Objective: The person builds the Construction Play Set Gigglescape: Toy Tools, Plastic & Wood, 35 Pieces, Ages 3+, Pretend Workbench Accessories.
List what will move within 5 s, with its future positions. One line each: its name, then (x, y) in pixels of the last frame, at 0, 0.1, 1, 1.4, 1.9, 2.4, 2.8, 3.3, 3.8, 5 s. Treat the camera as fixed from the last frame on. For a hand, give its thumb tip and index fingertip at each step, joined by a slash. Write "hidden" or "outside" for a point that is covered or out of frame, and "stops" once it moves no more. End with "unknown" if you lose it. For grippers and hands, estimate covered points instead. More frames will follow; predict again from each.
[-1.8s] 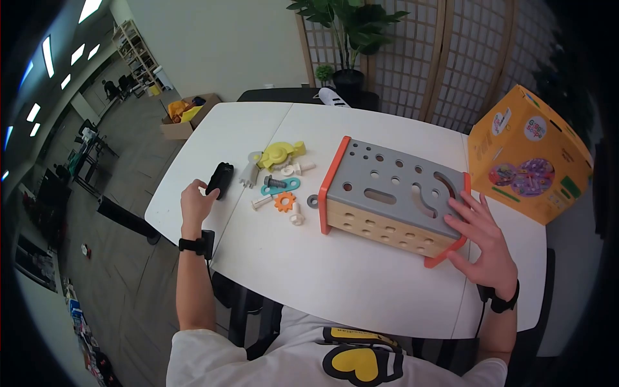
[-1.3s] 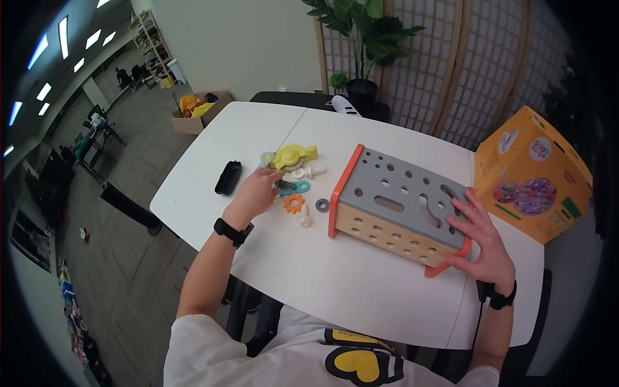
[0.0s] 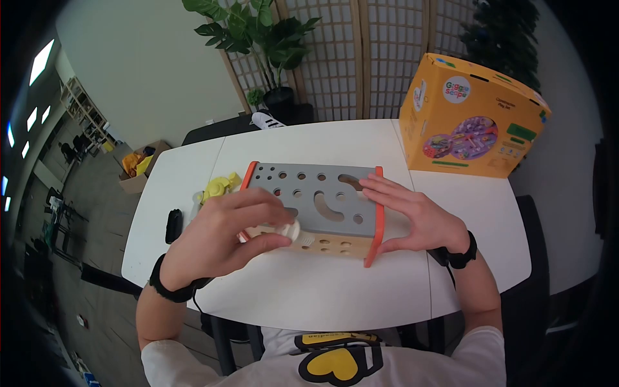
white toy bolt: (293, 232) (329, 214) (362, 209) (359, 217) (360, 216) (362, 217) (360, 215) (357, 216) hidden hidden
left hand: (289, 246)/(287, 224) (326, 224)/(320, 206) (359, 212)/(361, 202) (346, 218)/(359, 215) (352, 215)/(358, 211) (359, 209)/(354, 203) (356, 213)/(366, 211) (355, 217)/(358, 214) (359, 215)/(355, 206) (354, 210)/(352, 207)

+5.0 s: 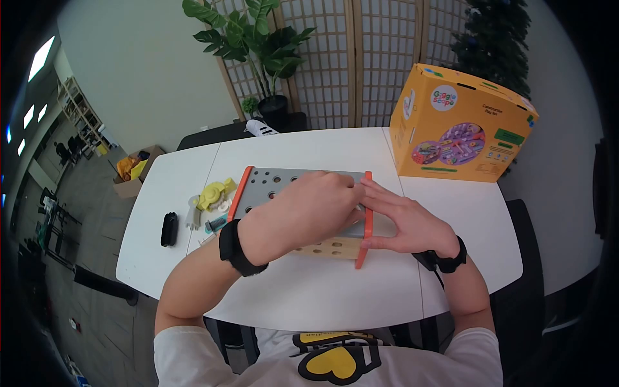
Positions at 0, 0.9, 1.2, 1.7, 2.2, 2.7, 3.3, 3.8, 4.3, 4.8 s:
left hand: (345, 211)/(344, 208) (350, 217)/(355, 212) (348, 215)/(342, 210) (353, 210)/(346, 202) (347, 223)/(358, 217) (343, 224)/(355, 222) (350, 225)/(361, 219) (343, 221)/(349, 217) (343, 221)/(344, 215) (350, 223)/(346, 212)

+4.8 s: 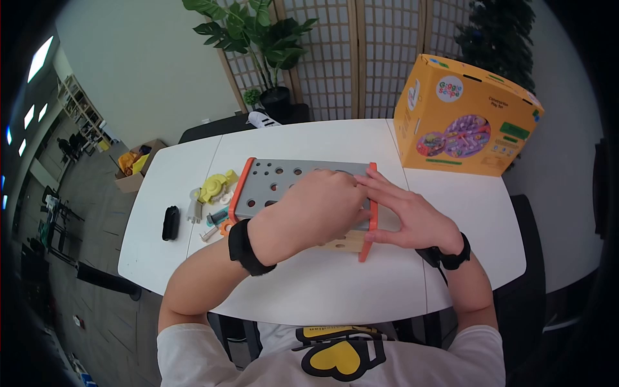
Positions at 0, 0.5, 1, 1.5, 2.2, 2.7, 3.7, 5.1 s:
wooden toy toolbox with red ends: (308, 206) (304, 207) (306, 199) (300, 201) (305, 196) (308, 194) (343, 181) (332, 214)
white toy bolt: (359, 213) (359, 213) (362, 212) (360, 217) (353, 213) (356, 212) (399, 156) (341, 180)
gray toy bolt: (217, 217) (217, 217) (217, 217) (213, 215) (295, 234) (310, 225) (375, 192) (325, 193)
left hand: (354, 216)/(350, 204) (354, 217)/(348, 208) (218, 195)/(215, 190) (212, 222)/(210, 215) (295, 251)/(289, 239) (318, 237)/(302, 222) (283, 206)/(310, 201) (283, 251)/(284, 242)
right hand: (368, 238)/(360, 186) (371, 245)/(361, 192) (366, 252)/(367, 200) (356, 259)/(364, 206) (353, 252)/(362, 201) (360, 248)/(363, 200) (410, 212)/(403, 190) (367, 144)/(360, 137)

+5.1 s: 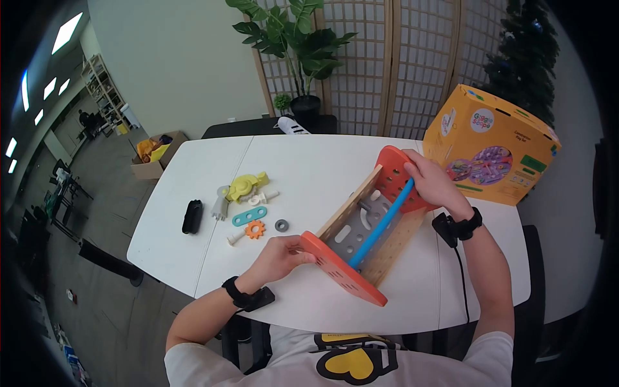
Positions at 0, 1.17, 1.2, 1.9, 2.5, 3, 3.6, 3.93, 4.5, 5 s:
white toy bolt: (375, 195) (352, 203) stops
gray toy bolt: (365, 206) (345, 217) stops
gray toy nut: (281, 225) (321, 206) (326, 205) (398, 195) (364, 207) (353, 219) stops
left hand: (315, 257)/(315, 249) (318, 216)/(321, 198) (322, 215)/(324, 195) (333, 209)/(329, 208) (333, 211)/(328, 215) (333, 211)/(328, 219) stops
right hand: (406, 164)/(399, 156) (365, 207)/(352, 183) (361, 211)/(349, 187) (403, 195)/(402, 189) (371, 200)/(368, 195) (354, 214)/(357, 215) (353, 217)/(355, 225) (352, 216)/(356, 217) stops

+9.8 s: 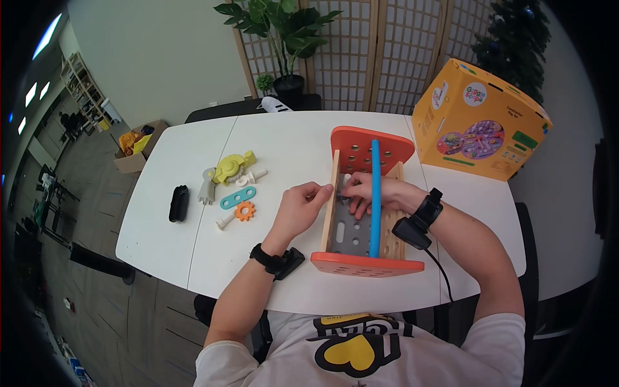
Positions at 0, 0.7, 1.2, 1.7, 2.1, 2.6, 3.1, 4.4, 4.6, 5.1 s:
wooden toy toolbox with red ends: (368, 205) (368, 205) (368, 205) (368, 205) (368, 205) (368, 205) (368, 205) (366, 209) (366, 207) (342, 195)
left hand: (331, 186)/(324, 200) (331, 187)/(324, 198) (331, 186)/(324, 199) (331, 186)/(325, 199) (331, 186)/(324, 200) (330, 186)/(324, 200) (331, 187)/(325, 197) (325, 288)/(325, 261) (317, 278)/(317, 259) (264, 185)/(262, 187)
right hand: (344, 185)/(345, 195) (344, 189)/(345, 196) (342, 189)/(346, 196) (344, 188)/(344, 195) (343, 192)/(345, 198) (342, 188)/(345, 196) (342, 186)/(343, 205) (390, 159)/(388, 156) (404, 146)/(403, 131) (421, 162)/(412, 160)

